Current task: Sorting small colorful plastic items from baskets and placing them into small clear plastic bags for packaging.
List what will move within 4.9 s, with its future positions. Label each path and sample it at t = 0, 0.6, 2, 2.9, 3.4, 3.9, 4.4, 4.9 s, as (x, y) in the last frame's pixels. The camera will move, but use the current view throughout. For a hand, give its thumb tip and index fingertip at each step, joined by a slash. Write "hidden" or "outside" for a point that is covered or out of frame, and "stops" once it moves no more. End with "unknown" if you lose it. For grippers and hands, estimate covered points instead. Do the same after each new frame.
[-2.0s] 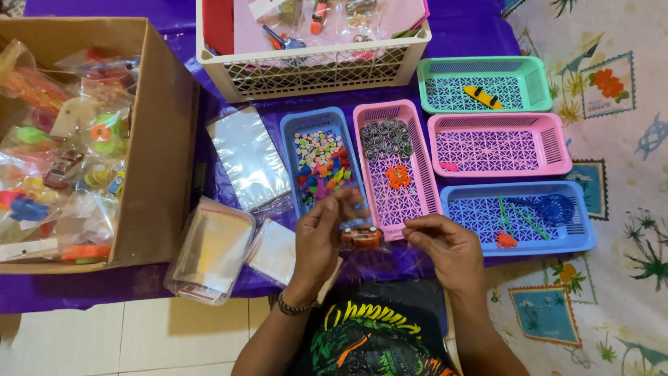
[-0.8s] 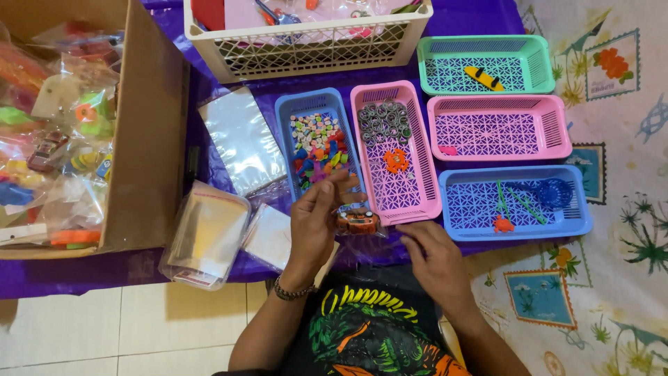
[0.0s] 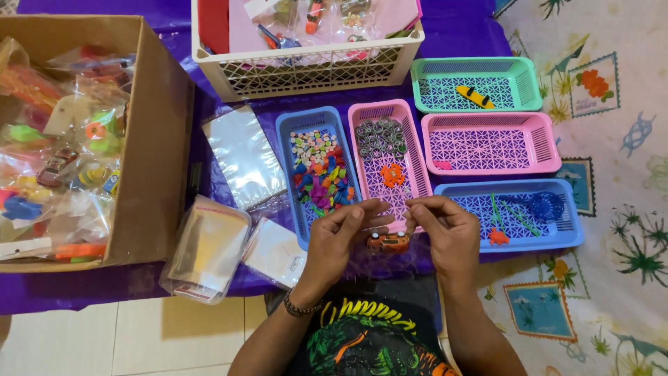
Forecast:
orange toy car in a clear bag: (388, 241) (389, 236) (357, 248) (374, 251) (367, 254) (362, 255) stops
left hand: (361, 208)/(380, 199) (365, 212)/(372, 201) (335, 224)/(343, 223) (333, 219)/(336, 210) (342, 214)/(345, 209) (342, 213)/(349, 207) (344, 211)/(349, 209) (348, 209)/(352, 202)
right hand: (414, 206)/(410, 202) (422, 216)/(421, 206) (406, 228)/(380, 205) (397, 226)/(403, 197) (388, 236)/(391, 202) (383, 233)/(385, 211) (387, 227)/(384, 230) (387, 231)/(373, 204)

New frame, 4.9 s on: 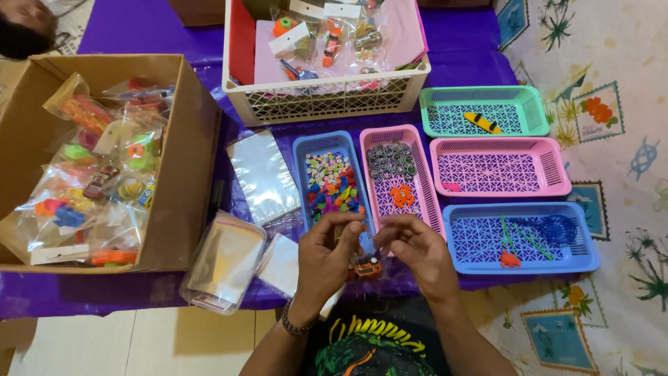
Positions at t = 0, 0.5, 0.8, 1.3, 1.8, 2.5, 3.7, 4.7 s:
orange toy car in a clear bag: (366, 268) (377, 261) (384, 257) (386, 260) (387, 249) (394, 238) (360, 249) (296, 231)
left hand: (355, 223)/(360, 216) (357, 223)/(364, 218) (355, 222)/(359, 216) (354, 223)/(357, 215) (359, 238)/(367, 241) (374, 253)/(371, 235) (353, 241)/(357, 225) (289, 226)/(273, 200)
right hand: (393, 244)/(380, 219) (403, 225)/(398, 217) (412, 220)/(407, 209) (412, 220)/(412, 210) (418, 230)/(419, 234) (434, 226)/(427, 224) (374, 244)/(384, 205) (314, 227)/(313, 212)

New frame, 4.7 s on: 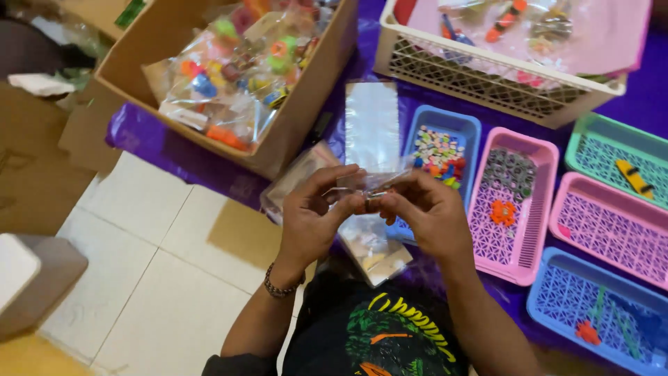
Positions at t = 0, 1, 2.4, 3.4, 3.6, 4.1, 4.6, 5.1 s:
orange toy car in a clear bag: (371, 201) hidden (218, 158) stops
small clear plastic bag: hidden hidden (341, 230) (369, 234) (387, 258) (397, 267) (400, 271) (400, 273)
left hand: (363, 194)/(352, 164) (220, 166)/(138, 148) (296, 217)/(294, 214) (372, 245)/(353, 222) (384, 241)/(384, 241) (388, 256)/(390, 253) (399, 268)/(402, 254) (397, 269)/(400, 262)
right hand: (383, 202)/(384, 186) (222, 167)/(205, 152) (351, 257)/(345, 252) (388, 234)/(378, 239) (397, 238)/(388, 244) (411, 253)/(410, 254) (410, 265)/(408, 242) (409, 279)/(406, 244)

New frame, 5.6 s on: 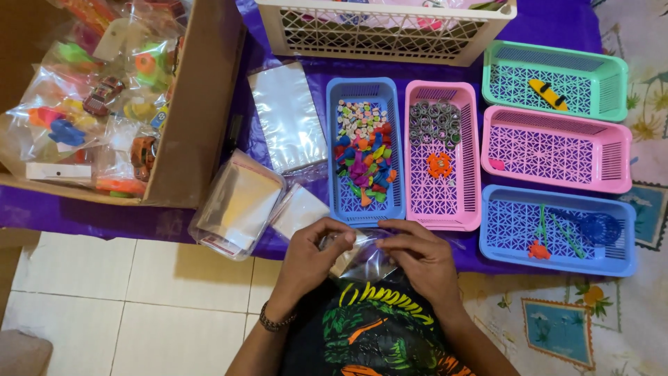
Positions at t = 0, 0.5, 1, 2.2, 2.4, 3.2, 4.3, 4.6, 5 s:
small clear plastic bag: (364, 257) (366, 245) (363, 242) (325, 218) (318, 216) stops
left hand: (356, 237)/(354, 230) (322, 228)/(339, 201) (347, 227)/(370, 206) (312, 210)/(310, 181) (307, 209)/(305, 179) (303, 206)/(300, 177) (304, 203)/(301, 178) (306, 204)/(303, 178) (312, 213)/(300, 177)
right hand: (385, 245)/(377, 245) (388, 250)/(399, 208) (367, 251)/(361, 241) (381, 216)/(376, 208) (383, 183)/(382, 176) (377, 205)/(364, 195) (386, 195)/(371, 191) (418, 168)/(410, 163) (370, 195)/(364, 187)

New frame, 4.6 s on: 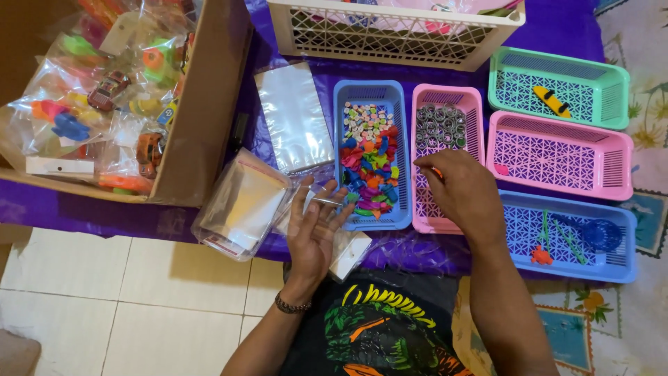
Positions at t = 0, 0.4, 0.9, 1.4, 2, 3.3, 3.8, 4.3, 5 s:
small clear plastic bag: (323, 211) (321, 215) (341, 226) (334, 229) (313, 214) (327, 212) (343, 217) (337, 202) (363, 200)
small blue plastic piece: hidden hidden hidden hidden hidden (352, 210) (345, 220) (335, 206) (348, 198)
left hand: (313, 205)/(309, 178) (319, 214)/(307, 178) (337, 232)/(325, 181) (320, 229)/(319, 189) (306, 214)/(313, 190) (331, 215)/(333, 188) (336, 215)/(338, 189) (337, 211)/(341, 197) (330, 194)/(348, 163)
right hand: (424, 171)/(417, 166) (376, 197)/(370, 188) (358, 216)/(361, 203) (345, 227)/(355, 200) (352, 190)/(354, 180) (372, 217)/(356, 211) (356, 221)/(356, 216) (345, 234)/(337, 213) (382, 231)/(353, 202)

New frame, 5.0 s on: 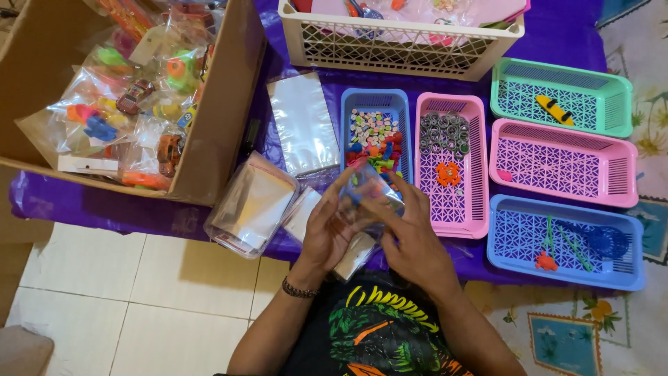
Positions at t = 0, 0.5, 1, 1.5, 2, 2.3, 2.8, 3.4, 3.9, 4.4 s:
small clear plastic bag: (367, 198) (369, 209) (357, 207) (349, 206) (351, 207) (340, 206) (349, 200) (351, 201) (320, 206) (317, 205)
small blue plastic piece: (353, 196) (346, 206) (341, 208) (337, 194) (337, 198) (328, 195) (344, 185) (344, 185) (313, 196) (313, 194)
small orange plastic piece: hidden hidden hidden hidden hidden hidden (384, 148) (405, 184) (379, 215) (372, 211)
left hand: (335, 192)/(353, 164) (334, 193)/(346, 171) (333, 196)/(327, 166) (326, 189)/(322, 167) (336, 211)/(334, 179) (319, 203)/(327, 178) (325, 194)/(345, 165) (325, 195)/(346, 168) (291, 205)/(314, 176) (297, 211)/(310, 176)
right hand: (386, 229)/(358, 200) (402, 242)/(363, 212) (390, 251)/(354, 225) (390, 254)/(355, 209) (391, 251)/(362, 196) (411, 199)/(394, 179) (387, 157)/(389, 156) (412, 184)/(408, 176) (378, 219)/(390, 212) (378, 212)/(377, 209)

